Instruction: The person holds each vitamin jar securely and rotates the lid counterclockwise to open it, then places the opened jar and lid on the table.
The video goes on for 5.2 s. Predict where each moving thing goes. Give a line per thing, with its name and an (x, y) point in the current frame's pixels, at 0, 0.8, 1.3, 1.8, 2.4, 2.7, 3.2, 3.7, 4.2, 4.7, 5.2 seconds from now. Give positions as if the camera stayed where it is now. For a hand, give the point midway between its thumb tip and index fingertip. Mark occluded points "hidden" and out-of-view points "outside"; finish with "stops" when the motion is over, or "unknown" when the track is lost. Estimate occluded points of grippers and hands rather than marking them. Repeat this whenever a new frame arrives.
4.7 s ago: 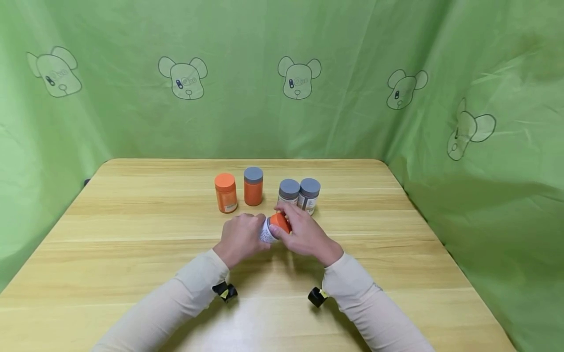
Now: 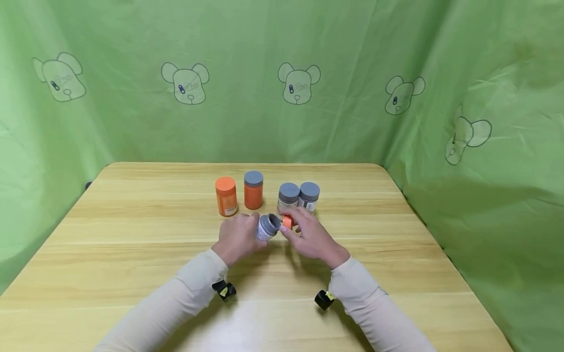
grey vitamin jar with white and yellow label: (267, 228) (251, 220) (244, 216) (241, 215) stops
orange jar lid: (286, 223) (308, 225) (320, 225) stops
grey-lidded vitamin jar with white label: (308, 198) (308, 198) (308, 198) (308, 198) (308, 198) (308, 198) (308, 198) (306, 201) (308, 206) (301, 218) (284, 226)
left hand: (275, 234) (269, 224) (263, 219) (261, 216) (261, 216) (260, 215) (259, 206) (277, 208) (281, 224) (287, 225) (295, 225)
right hand: (294, 219) (323, 232) (338, 233) (342, 233) (342, 234) (342, 234) (332, 208) (319, 195) (321, 195) (314, 208) (295, 219)

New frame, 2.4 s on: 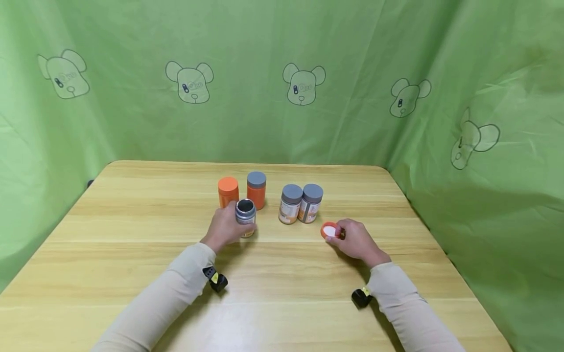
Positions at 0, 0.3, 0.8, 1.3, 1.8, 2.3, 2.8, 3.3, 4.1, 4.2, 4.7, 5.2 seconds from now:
grey-lidded vitamin jar with white label: (310, 203) (310, 203) (310, 203) (309, 203) (311, 208) (304, 221) (287, 228) (284, 228) (282, 232) stops
left hand: (263, 217) (262, 217) (262, 207) (280, 210) (284, 226) (290, 227) (298, 227) (299, 234) (295, 235) stops
right hand: (345, 237) (344, 237) (336, 210) (322, 197) (324, 197) (317, 210) (298, 221) stops

